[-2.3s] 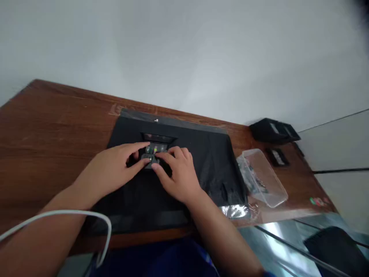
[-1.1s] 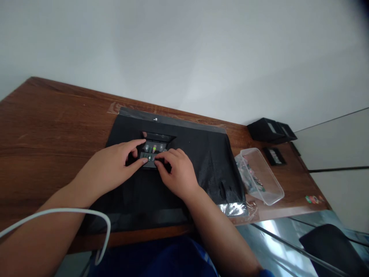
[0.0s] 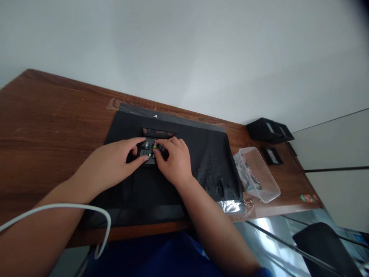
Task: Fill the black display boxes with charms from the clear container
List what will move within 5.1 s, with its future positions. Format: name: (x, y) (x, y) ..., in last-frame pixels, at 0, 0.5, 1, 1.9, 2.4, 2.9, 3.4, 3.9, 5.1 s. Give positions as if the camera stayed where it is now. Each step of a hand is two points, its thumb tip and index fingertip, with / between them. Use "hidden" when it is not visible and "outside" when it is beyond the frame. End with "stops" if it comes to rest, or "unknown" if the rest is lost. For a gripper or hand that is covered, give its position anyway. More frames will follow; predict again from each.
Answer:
yellow-green flower charm: (155, 145) (155, 147) (154, 145) (159, 157) (161, 161) (161, 159) (160, 159) (160, 161) (158, 148)
left hand: (145, 155)/(144, 142) (147, 155)/(143, 141) (146, 154)/(144, 142) (153, 157)/(161, 154) (158, 165)/(158, 163) (158, 163)/(158, 163) (157, 165)/(158, 166) (154, 162)/(156, 165) (151, 153)/(154, 155)
right hand: (156, 149)/(154, 142) (158, 147)/(157, 149) (157, 147)/(155, 148) (155, 158)/(161, 164) (162, 154)/(163, 165) (162, 151)/(162, 162) (162, 153)/(156, 159) (164, 159)/(156, 162) (159, 159)/(159, 142)

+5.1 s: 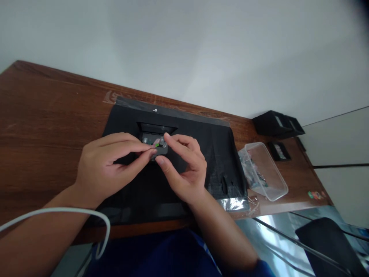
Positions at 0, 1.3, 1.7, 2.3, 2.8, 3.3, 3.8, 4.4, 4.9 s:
yellow-green flower charm: (157, 145) (156, 153) (157, 155) (166, 142) (156, 139) (155, 142) stops
left hand: (149, 149)/(153, 152) (160, 163)/(157, 170) (158, 164)/(157, 174) (155, 154)/(157, 150) (133, 146)/(140, 140) (129, 144)/(139, 139) (150, 145)/(151, 145) (142, 137)/(146, 143) (142, 137)/(146, 144)
right hand: (158, 156)/(158, 137) (147, 175)/(152, 150) (153, 171)/(154, 152) (161, 150)/(165, 138) (154, 144)/(154, 136) (154, 147)/(154, 139) (163, 143)/(161, 137) (161, 146)/(161, 135) (160, 145)/(155, 136)

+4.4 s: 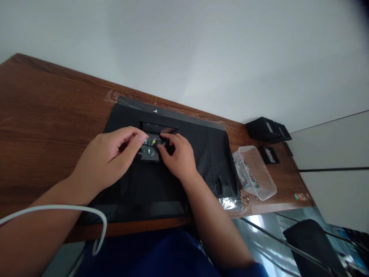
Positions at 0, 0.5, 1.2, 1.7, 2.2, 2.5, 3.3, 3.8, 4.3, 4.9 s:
left hand: (144, 136)/(146, 142) (143, 136)/(145, 143) (145, 137)/(145, 143) (146, 139)/(144, 143) (142, 146)/(141, 143) (143, 148)/(143, 143) (145, 148)/(143, 142) (147, 147)/(145, 141) (152, 149)/(153, 142) (152, 153)/(154, 146)
right hand: (160, 146)/(160, 135) (159, 145)/(154, 136) (160, 144)/(156, 142) (165, 143)/(153, 143) (164, 143)/(158, 141) (163, 140)/(162, 135) (160, 142)/(165, 138) (164, 145)/(160, 133) stops

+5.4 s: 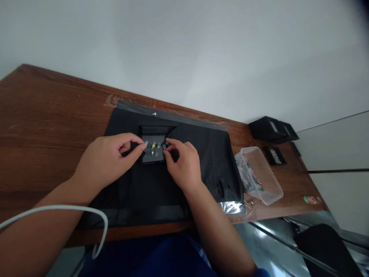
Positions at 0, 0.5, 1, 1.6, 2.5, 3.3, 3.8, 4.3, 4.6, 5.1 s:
small pinkish charm: hidden hidden hidden hidden (166, 156) (163, 152) (161, 153) (157, 153) stops
left hand: (142, 146)/(140, 148) (144, 147)/(140, 146) (149, 159)/(151, 155) (144, 152)/(145, 149) (144, 154)/(143, 157) (146, 153)/(147, 153) (151, 155)/(154, 147) (148, 155)/(150, 156) (143, 153)/(144, 154) (143, 155)/(147, 156)
right hand: (167, 150)/(163, 140) (182, 144)/(179, 138) (254, 168)/(253, 170) (248, 173)/(245, 174) (166, 163)/(163, 159) (166, 156)/(162, 151) (165, 156)/(160, 152) stops

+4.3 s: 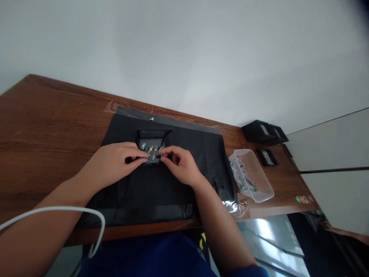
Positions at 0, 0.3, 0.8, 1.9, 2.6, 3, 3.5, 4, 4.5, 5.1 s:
left hand: (145, 157)/(148, 158) (141, 156)/(141, 157) (141, 157)/(145, 158) (142, 157)/(145, 156) (142, 155)/(145, 156) (141, 157)/(147, 157) (138, 156)/(143, 151) (143, 160)/(142, 154) (142, 157)/(144, 153) (140, 156)/(138, 159)
right hand: (161, 158)/(157, 153) (160, 159)/(156, 156) (160, 158)/(156, 156) (163, 159)/(161, 156) (156, 159)/(159, 164) (157, 158)/(156, 161) (159, 161)/(153, 158) (187, 157)/(178, 156) (242, 173)/(242, 171) (243, 174)/(243, 178)

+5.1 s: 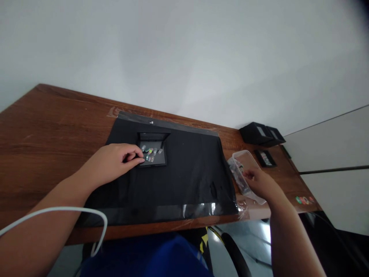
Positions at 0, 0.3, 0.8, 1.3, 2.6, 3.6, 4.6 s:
small silvery charm: hidden hidden hidden (266, 169) (161, 158) stops
right hand: (242, 175)/(242, 179) (246, 176)/(248, 178) (246, 178)/(247, 179) (264, 171)/(266, 173) (162, 160)/(159, 161) (162, 160)/(162, 159) (161, 160)/(159, 161)

